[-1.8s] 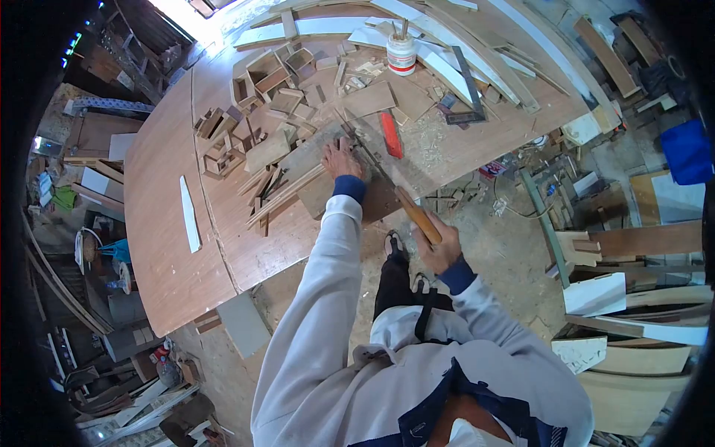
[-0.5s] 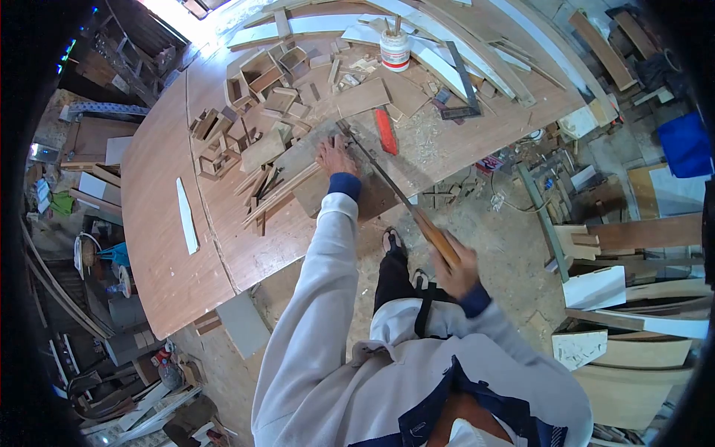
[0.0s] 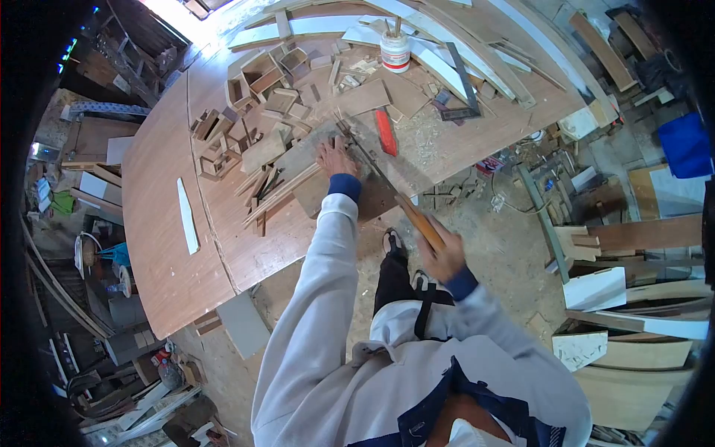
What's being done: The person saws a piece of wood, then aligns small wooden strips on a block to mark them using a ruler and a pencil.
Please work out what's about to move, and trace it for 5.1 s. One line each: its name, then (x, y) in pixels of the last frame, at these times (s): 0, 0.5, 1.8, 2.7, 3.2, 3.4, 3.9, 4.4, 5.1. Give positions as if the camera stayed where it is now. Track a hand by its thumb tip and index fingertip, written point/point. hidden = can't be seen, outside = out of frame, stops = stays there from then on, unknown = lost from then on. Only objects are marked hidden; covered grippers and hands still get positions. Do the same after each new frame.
hand saw with wooden handle: (391, 186) (388, 183) (444, 172) (428, 117) (421, 116) (417, 113) (416, 105) stops
bundle of long wooden strips: (288, 189) (289, 189) (289, 183) (291, 181) (291, 181) (291, 179) stops
metal try square: (466, 89) (466, 89) (466, 89) (466, 89) (466, 89) (466, 89) (466, 89) (464, 79) (478, 79)
reddish sanding block: (440, 99) (440, 99) (440, 99) (440, 99) (440, 99) (440, 99) (440, 99) (440, 98) (449, 71)
left hand: (352, 156)/(342, 139) (351, 158)/(341, 140) (349, 148)/(352, 132) (354, 153)/(364, 147) (354, 152)/(362, 140) (355, 151)/(361, 139) (350, 152)/(340, 131) stops
right hand: (423, 238)/(426, 218) (420, 236)/(425, 215) (485, 223)/(485, 237) (450, 153)/(439, 162) (440, 159)/(422, 167) (428, 162)/(414, 182) (443, 107)/(459, 93) (436, 114)/(449, 98) (452, 66)/(460, 67)

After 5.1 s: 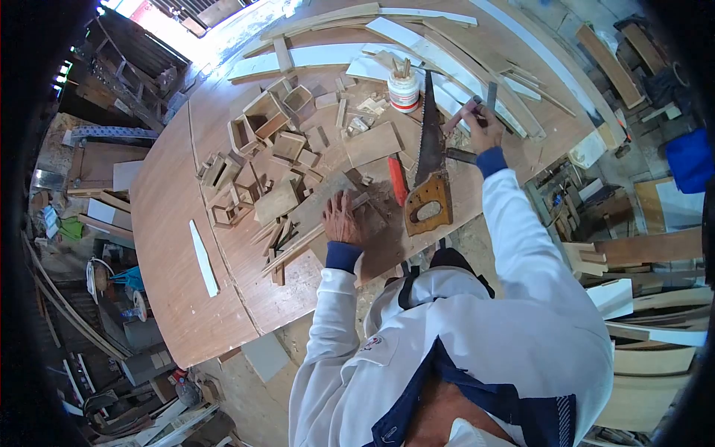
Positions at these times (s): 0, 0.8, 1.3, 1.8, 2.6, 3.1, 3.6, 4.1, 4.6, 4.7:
metal try square: (489, 121) (485, 136) stops
reddish sanding block: (460, 115) (388, 201) (397, 207) (405, 213) (385, 205) (382, 198) (431, 189) (458, 175) (462, 181) (462, 181)
left hand: (360, 208)/(350, 188) (382, 204)/(384, 201) (396, 212)/(387, 214) (369, 209)/(348, 198) (364, 214)/(363, 201) (363, 212)/(362, 199) (358, 206)/(357, 195) (369, 208)/(368, 194) (279, 260)/(264, 257) (283, 270)/(269, 268)
right hand: (464, 113)/(472, 110) (406, 229)/(393, 222) (405, 236)/(414, 197) (398, 224)/(411, 201) (388, 203)/(387, 211) (386, 198)/(384, 204) (431, 196)/(430, 185) (453, 181)/(457, 164) (381, 198)/(377, 187) (370, 203)/(359, 195)

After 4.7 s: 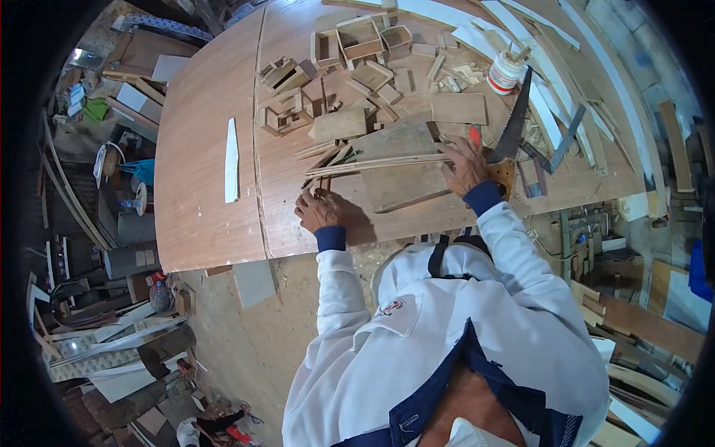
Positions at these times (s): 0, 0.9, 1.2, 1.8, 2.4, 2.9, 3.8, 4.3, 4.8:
bundle of short wooden strips: (315, 150) (315, 150) (315, 150) (315, 150) (315, 150) (315, 150) (319, 151) (427, 148) (434, 154)
short flat wooden stick: (324, 186) (325, 192) (334, 214) (339, 203) stops
left hand: (323, 196)/(308, 189) (323, 209)/(312, 204) (325, 232)/(308, 226) (330, 186)/(316, 175) (378, 171)/(376, 158) (312, 156)/(307, 149) (313, 153)/(310, 149) (416, 158)/(416, 149) (426, 164)/(431, 151)
right hand: (450, 159)/(443, 147) (445, 171)/(438, 161) (446, 170)/(437, 160) (445, 175)/(440, 157) (457, 165)/(455, 156) (468, 158)/(468, 152) (458, 154)/(458, 155) (466, 159)/(464, 157) (463, 168)/(463, 159)

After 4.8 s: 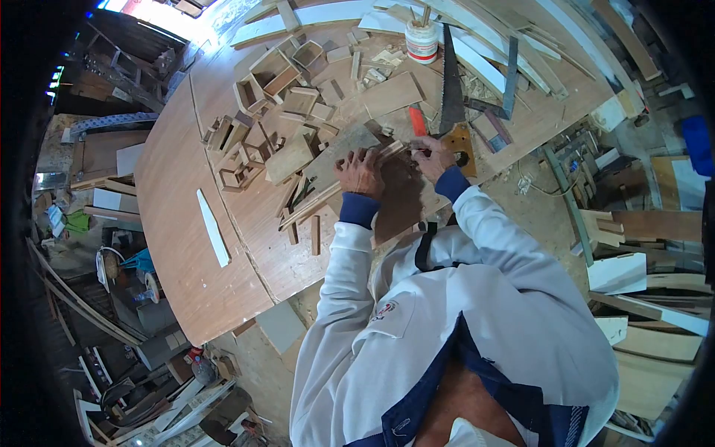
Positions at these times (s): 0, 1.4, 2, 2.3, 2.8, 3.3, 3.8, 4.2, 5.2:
metal try square: (511, 89) (511, 89) (511, 89) (511, 89) (511, 89) (511, 79) (511, 82) (533, 74) (415, 140)
bundle of short wooden strips: (382, 151) (366, 147) stops
left hand: (376, 164)/(376, 151) (351, 183)/(347, 171) (299, 196)/(288, 185) (297, 192)/(290, 182) (348, 153)/(342, 142) (350, 168)/(345, 157) (303, 190)/(296, 185) (276, 194)/(269, 189) (305, 188)/(304, 184)
right hand: (416, 152)/(412, 144) (391, 139)/(385, 131) (394, 136)/(392, 126) (402, 136)/(400, 131) (466, 118)/(472, 112) (503, 102)/(515, 94) (506, 103)/(513, 104) (525, 87)/(526, 92) (418, 157)/(418, 164)

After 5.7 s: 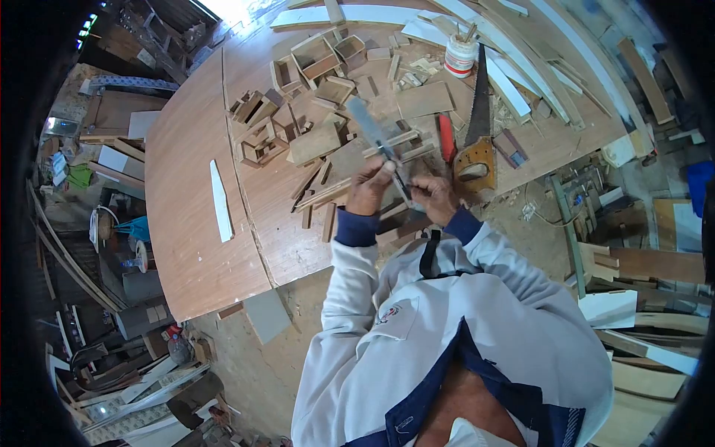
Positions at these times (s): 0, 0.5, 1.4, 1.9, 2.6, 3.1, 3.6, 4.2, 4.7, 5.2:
metal try square: (378, 141) (403, 150) (426, 180) (381, 181) (382, 161) (430, 145) (429, 147) (433, 151) stops
bundle of short wooden strips: (393, 143) (393, 143) (393, 143) (392, 141) (407, 122) (433, 131) (434, 135) (441, 134) (446, 129) (441, 138)
dark pencil: (395, 177) (418, 165) (434, 151) (421, 125) (434, 128) (453, 137) (462, 140) (463, 142) (465, 141) (459, 143)
left hand: (387, 165)/(397, 166) (419, 172)/(425, 180) (428, 210)/(430, 196) (387, 211)/(388, 198) (394, 190)/(389, 175) (426, 181)/(422, 155) (428, 185)/(425, 161) (430, 187)/(427, 162) (428, 188)/(431, 181) (430, 187)/(433, 184)
right hand: (408, 192)/(407, 190) (422, 173)/(422, 167) (416, 151)/(424, 161) (413, 130)/(417, 123) (414, 137)/(421, 135) (431, 145)/(432, 144) (436, 150)/(440, 147) (447, 135)/(444, 143) (444, 136)/(445, 138) (438, 145)/(445, 148)

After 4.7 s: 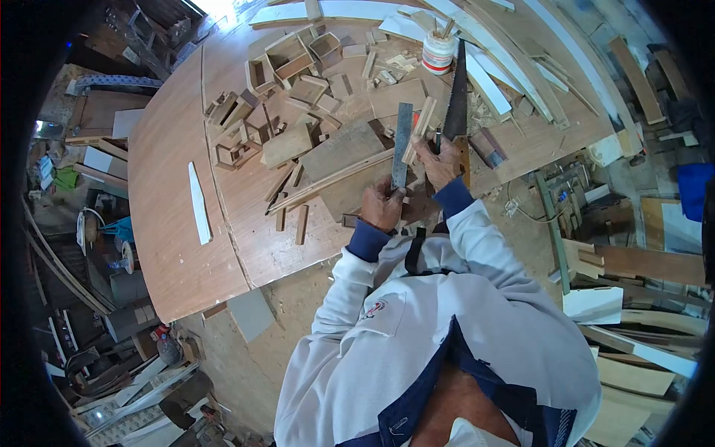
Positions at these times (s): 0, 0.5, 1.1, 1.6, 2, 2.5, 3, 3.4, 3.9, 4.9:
metal try square: (400, 156) (400, 156) (401, 156) (401, 155) (401, 155) (402, 157) (402, 159) (398, 161) (398, 160) (357, 177)
bundle of short wooden strips: (419, 130) (413, 138) (414, 137) (414, 138) (414, 139) (413, 140) (414, 142) (409, 144) (410, 144) (391, 114)
dark pencil: (437, 142) (431, 145) (432, 145) (432, 144) (432, 145) (432, 146) (431, 148) (428, 149) (429, 149) (401, 112)
left hand: (398, 191)/(402, 183) (400, 191)/(403, 187) (401, 192)/(403, 185) (400, 190)/(405, 186) (402, 191)/(405, 189) (403, 191)/(405, 187) (402, 193)/(404, 190) (399, 194)/(402, 189) (396, 195)/(399, 188) (360, 206)/(353, 197)
right hand: (414, 137)/(416, 139) (408, 148)/(417, 149) (410, 148)/(416, 149) (410, 150)/(413, 151) (410, 150)/(416, 153) (409, 149)/(415, 151) (409, 151)/(413, 152) (406, 154)/(409, 156) (406, 154)/(409, 155) (393, 116)/(401, 115)

